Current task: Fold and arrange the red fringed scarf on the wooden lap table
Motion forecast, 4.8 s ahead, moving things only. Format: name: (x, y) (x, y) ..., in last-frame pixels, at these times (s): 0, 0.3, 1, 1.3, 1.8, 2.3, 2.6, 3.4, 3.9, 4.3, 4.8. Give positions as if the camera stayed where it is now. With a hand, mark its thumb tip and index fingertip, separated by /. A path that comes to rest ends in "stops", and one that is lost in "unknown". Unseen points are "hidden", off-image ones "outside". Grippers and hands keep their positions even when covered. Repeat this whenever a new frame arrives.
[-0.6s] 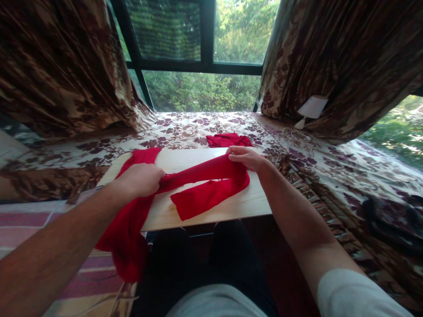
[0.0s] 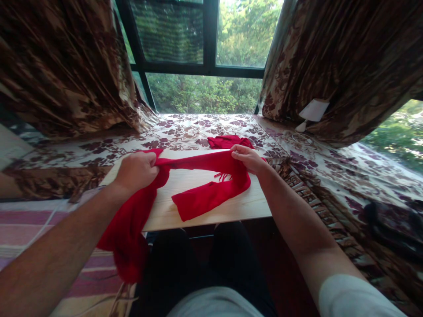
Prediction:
red fringed scarf: (208, 162) (204, 171) (202, 179) (190, 182) (183, 183) stops
left hand: (158, 168)/(155, 167) (164, 188)/(164, 186) (149, 192)/(147, 189) (145, 186)/(139, 187) (154, 199)/(152, 192) (148, 195)/(145, 198) (148, 195)/(146, 197) (143, 187)/(143, 191) (147, 196)/(144, 199) (152, 192)/(148, 196) (140, 186)/(144, 188)
right hand: (231, 154)/(233, 154) (241, 144)/(243, 146) (226, 162)/(226, 161) (199, 175)/(198, 173) (192, 186)/(193, 187) stops

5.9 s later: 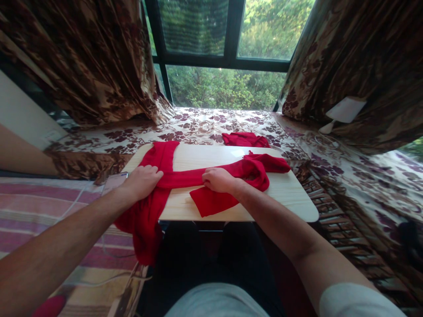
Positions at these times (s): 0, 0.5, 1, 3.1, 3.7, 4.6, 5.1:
red fringed scarf: (197, 178) (201, 177) (229, 173) (223, 173) (229, 173) (243, 154) (247, 161)
left hand: (156, 176)/(159, 180) (172, 175)/(168, 172) (209, 177)/(216, 172) (223, 165)/(221, 167) (220, 164)/(219, 167) (219, 161)/(221, 161) (226, 146)/(230, 145)
right hand: (206, 182)/(206, 184) (209, 177)/(209, 177) (246, 165)/(247, 160) (225, 168)/(225, 171) (247, 174)/(243, 172) (271, 145)/(269, 132) (253, 143)/(249, 145)

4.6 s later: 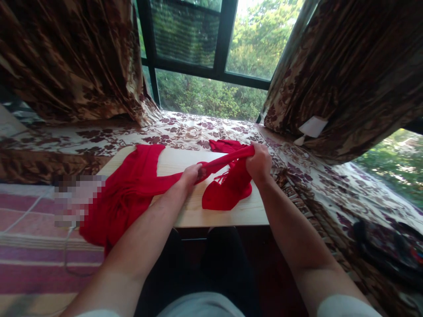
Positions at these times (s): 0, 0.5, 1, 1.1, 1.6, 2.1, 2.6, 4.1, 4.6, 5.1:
red fringed scarf: (228, 160) (231, 167) (224, 166) (224, 167) (225, 159) (224, 150) (220, 144) (218, 149) (214, 150) (216, 157)
left hand: (204, 166)/(207, 166) (212, 152)/(215, 151) (220, 153)/(216, 156) (223, 155)/(223, 157) (229, 137)/(227, 141) (237, 129)/(233, 126) (235, 120)/(230, 119) (215, 105)/(215, 111) (217, 98)/(217, 105) (229, 109)/(222, 106)
right hand: (252, 153)/(251, 141) (236, 150)/(233, 152) (232, 156)/(229, 157) (233, 157)/(229, 158) (237, 155)/(238, 156) (215, 162)/(213, 159) (216, 168)/(214, 164) (227, 165)/(215, 169) (222, 173)/(217, 177) (212, 183)/(207, 175)

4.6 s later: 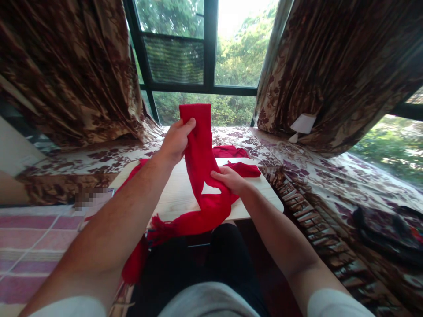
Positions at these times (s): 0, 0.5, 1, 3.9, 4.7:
red fringed scarf: (200, 154) (202, 159) (191, 164) (194, 165) (198, 169)
left hand: (196, 115)/(198, 119) (203, 122)/(199, 120) (185, 107)/(180, 116) (149, 161)/(147, 163) (152, 172)/(149, 174)
right hand: (210, 173)/(207, 177) (202, 182)/(199, 177) (198, 192)/(195, 188) unknown

